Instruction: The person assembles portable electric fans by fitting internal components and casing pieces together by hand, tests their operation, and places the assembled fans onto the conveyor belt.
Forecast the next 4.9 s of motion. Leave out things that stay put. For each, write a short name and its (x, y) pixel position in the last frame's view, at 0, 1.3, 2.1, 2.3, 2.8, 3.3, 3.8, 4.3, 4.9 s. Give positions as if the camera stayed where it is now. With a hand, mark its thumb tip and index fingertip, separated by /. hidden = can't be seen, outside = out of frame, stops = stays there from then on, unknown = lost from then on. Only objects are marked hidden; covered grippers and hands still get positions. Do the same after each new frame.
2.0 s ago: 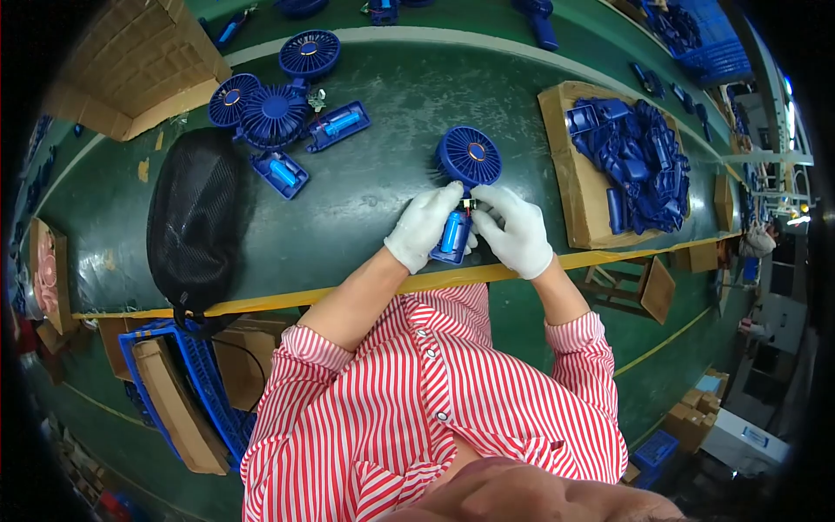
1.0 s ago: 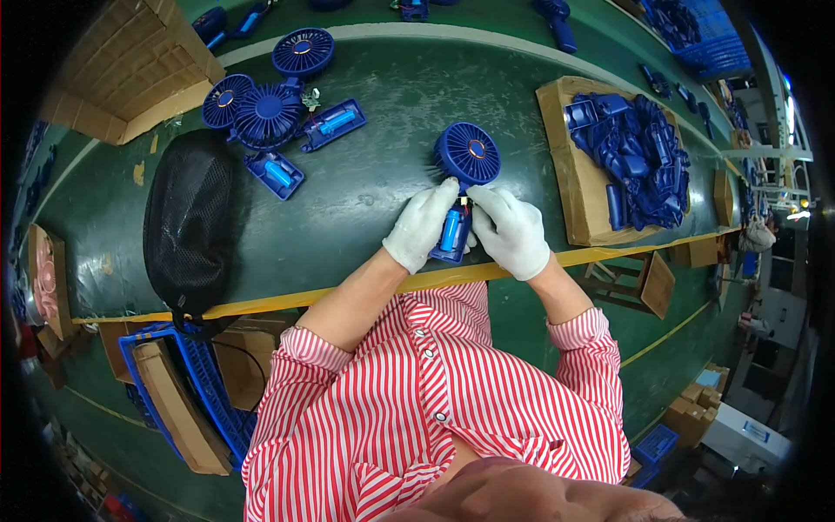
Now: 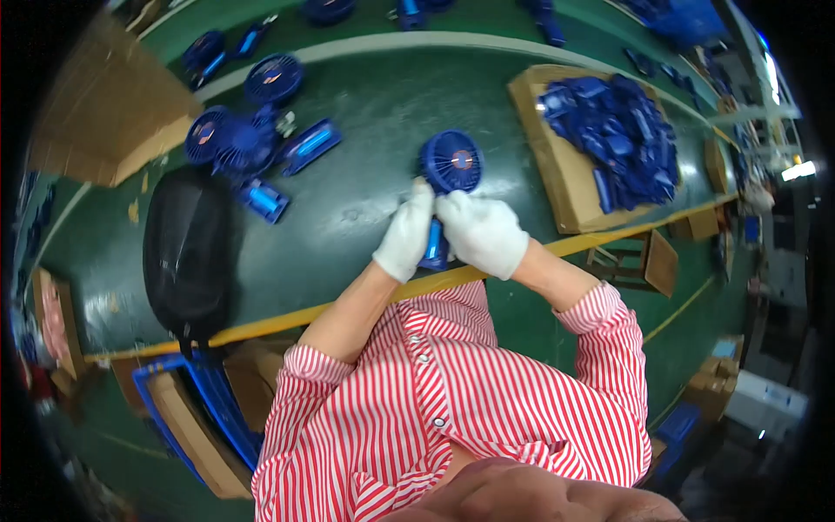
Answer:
blue handheld fan: (445, 191) (436, 183) (413, 195) (413, 195) (415, 192) (425, 192) (440, 209) (465, 199) (468, 196)
blue plastic handle cover: hidden (587, 94) (443, 216) (463, 204) (439, 215) (441, 227) (481, 245) (486, 248) (476, 248)
left hand: (421, 187)/(441, 207) (433, 195)/(445, 201) (425, 198)/(439, 195) (413, 182)/(446, 174) (407, 178)/(446, 167) (440, 200)/(450, 189) (443, 239)/(448, 208) (463, 236)/(462, 197) (456, 221)/(465, 207)
right hand: (451, 224)/(446, 213) (577, 96)/(578, 87) (449, 233)/(451, 182) (458, 223)/(469, 171) (443, 229)/(455, 181) (447, 236)/(459, 191) (441, 263)/(441, 229) (443, 247)/(431, 243) (444, 254)/(428, 251)

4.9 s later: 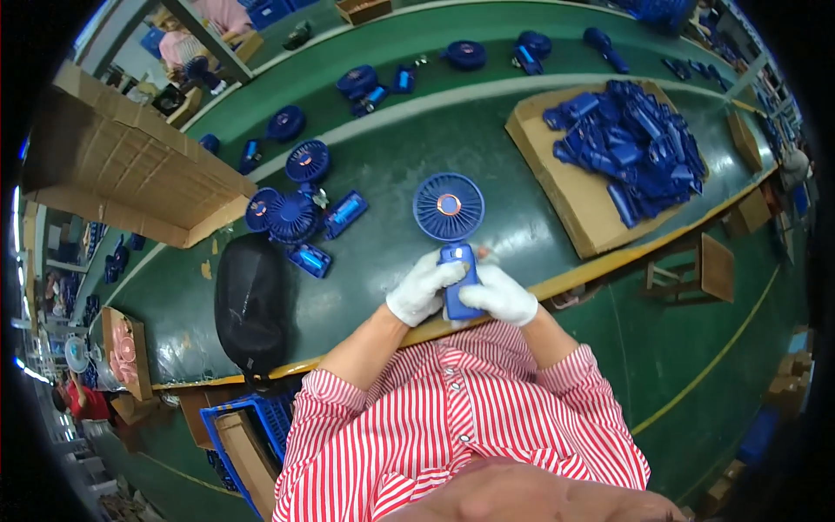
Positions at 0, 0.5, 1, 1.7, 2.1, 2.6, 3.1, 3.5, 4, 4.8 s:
blue handheld fan: (454, 238) (347, 116) (336, 75) (382, 70) stops
blue handheld fan: (360, 86) (360, 86) (360, 86) (418, 55) (455, 185) (515, 225) (531, 239) (483, 263) (492, 241) (464, 235)
blue plastic handle cover: (459, 281) (355, 145) (370, 117) (390, 82) stops
left hand: (462, 262)/(478, 248) (352, 134)/(356, 137) (345, 87)/(335, 93) (438, 69)/(396, 47) (476, 211)/(433, 146) (469, 289)/(467, 241) (502, 312)/(513, 297) (463, 259)/(477, 257) (476, 266)/(486, 264) (467, 251)/(480, 255)
right hand: (458, 292)/(447, 292) (461, 265)/(447, 266) (456, 275)/(443, 272) (456, 270)/(443, 267) (510, 231)/(509, 202) (553, 209)/(505, 206) (573, 207)/(517, 206) (516, 254)/(488, 234) (512, 232)/(502, 212) (504, 221)/(486, 215)

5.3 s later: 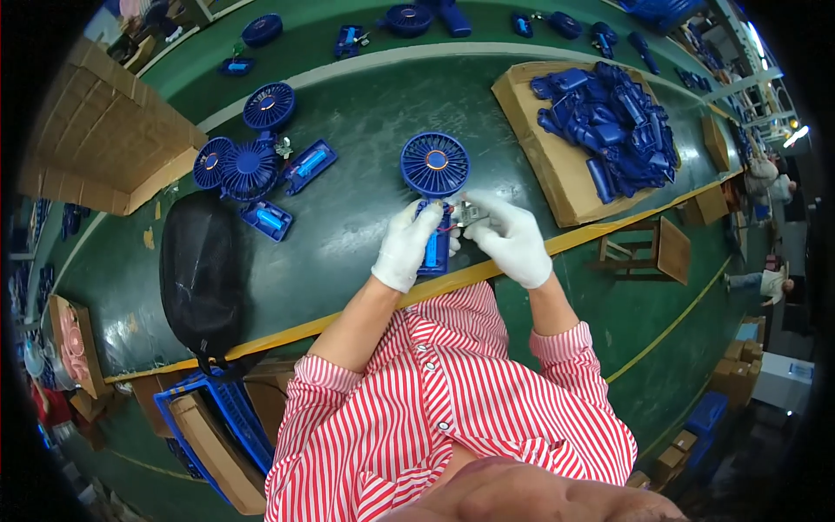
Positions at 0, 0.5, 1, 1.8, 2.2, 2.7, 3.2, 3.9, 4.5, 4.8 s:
left hand: (437, 205)/(450, 210) (431, 197)/(446, 206) (426, 197)/(444, 201) (433, 199)/(451, 209) (435, 200)/(451, 211) (428, 197)/(449, 214) (425, 194)/(449, 213) (418, 195)/(443, 215) (402, 189)/(428, 196) (419, 206)/(429, 211)
right hand: (480, 231)/(466, 200) (457, 225)/(451, 205) (450, 236)/(443, 220) (461, 222)/(453, 213) (463, 218)/(454, 205) (457, 221)/(449, 202) (458, 219)/(450, 202) (455, 224)/(442, 206) (429, 242)/(432, 221) (445, 227)/(429, 191)

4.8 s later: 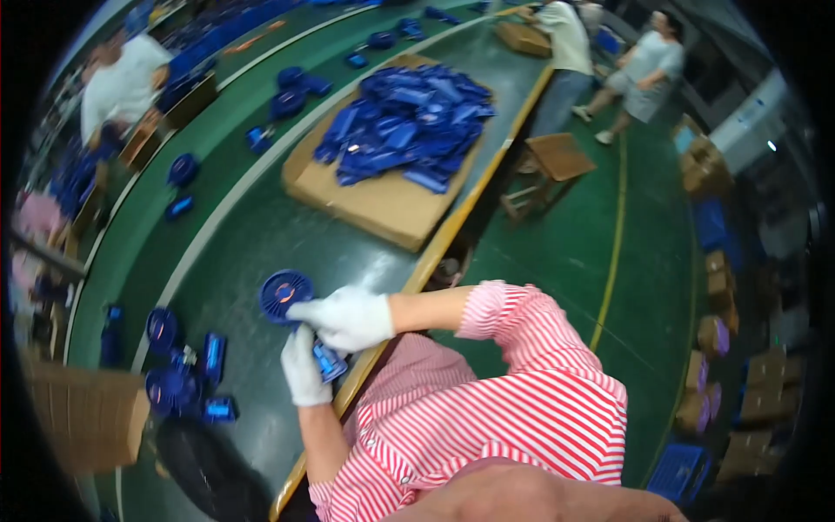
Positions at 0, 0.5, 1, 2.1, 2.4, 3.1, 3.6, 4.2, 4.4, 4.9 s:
blue handheld fan: (299, 317) (285, 326) (288, 319) (270, 346) (274, 341) (278, 334) (264, 352) (271, 340) (269, 333) (203, 231)
blue plastic handle cover: hidden hidden (364, 201) (313, 324) (315, 336) (311, 344) (313, 352) (313, 357) (310, 350) (217, 257)
left hand: (301, 326)/(314, 322) (288, 333)/(302, 327) (291, 328)/(304, 322) (286, 329)/(301, 313) (280, 328)/(300, 301) (296, 322)/(313, 304) (302, 354)/(298, 325) (313, 344)/(310, 319) (310, 338)/(308, 316) (245, 240)/(240, 235)
right hand: (324, 331)/(293, 315) (383, 173)/(378, 164) (377, 205)/(367, 202) (337, 327)/(314, 290) (339, 333)/(313, 302) (339, 342)/(314, 305) (333, 367)/(321, 344) (324, 366)/(313, 357) (319, 359)/(309, 351) (321, 306)/(314, 309)

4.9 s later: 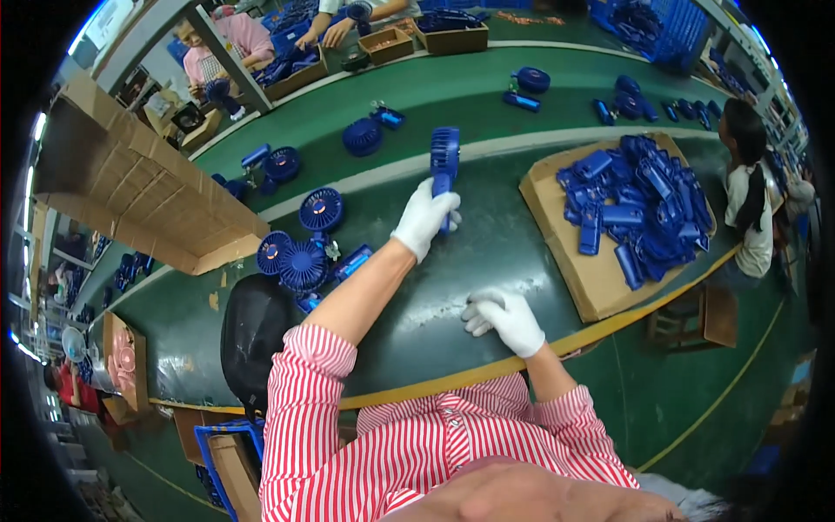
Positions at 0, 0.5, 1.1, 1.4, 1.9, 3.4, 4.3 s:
blue handheld fan: (445, 176) (437, 99) (463, 106) stops
blue handheld fan: (368, 133) (368, 133) (396, 120) (407, 120) (432, 120) (579, 260) (511, 310)
blue plastic handle cover: (444, 209) (445, 117) (469, 122) stops
left hand: (457, 200)/(452, 191) (434, 112)/(409, 99) (413, 136)/(385, 114) (416, 139)/(396, 116) (452, 134)/(423, 112) (537, 340)/(564, 333) (507, 310)/(516, 308)
right hand: (480, 304)/(470, 300) (479, 315)/(466, 308) (478, 310)/(467, 301) (477, 309)/(467, 300) (478, 308)/(468, 298) (619, 234)/(578, 210) (560, 304)/(553, 265)

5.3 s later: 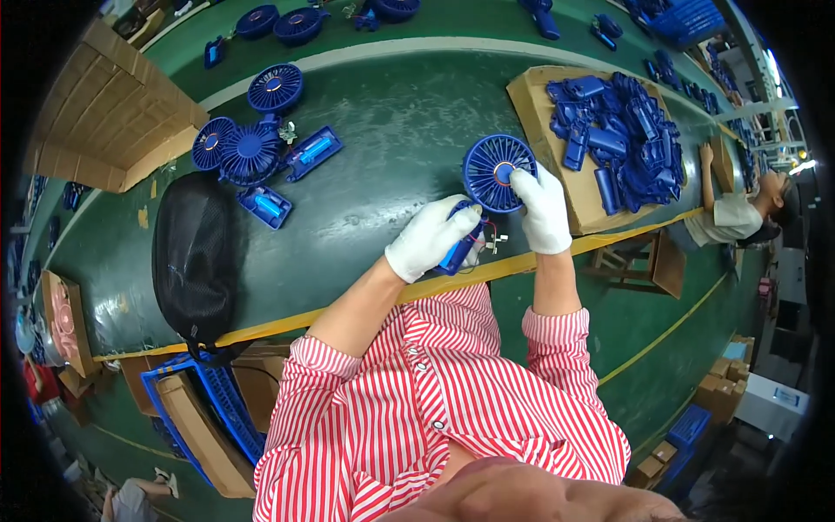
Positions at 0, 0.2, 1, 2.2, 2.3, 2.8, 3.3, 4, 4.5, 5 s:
blue handheld fan: (489, 193) (464, 182) (455, 183) (456, 185) (456, 185) (461, 179) (468, 172) (460, 171) (431, 171) (422, 168)
left hand: (479, 213)/(483, 225) (461, 187)/(475, 205) (453, 184)/(468, 196) (449, 182)/(472, 203) (444, 181)/(469, 202) (443, 173)/(466, 195) (459, 170)/(478, 191) (433, 161)/(463, 190) (438, 180)/(447, 185) (424, 175)/(440, 175)
right hand: (517, 171)/(503, 163) (516, 184)/(506, 163) (473, 228)/(472, 214) (478, 212)/(475, 189) (476, 212)/(472, 187) (477, 201)/(467, 182) (481, 192)/(469, 175) (462, 209)/(445, 185) (535, 155)/(539, 133) (578, 141)/(585, 127)

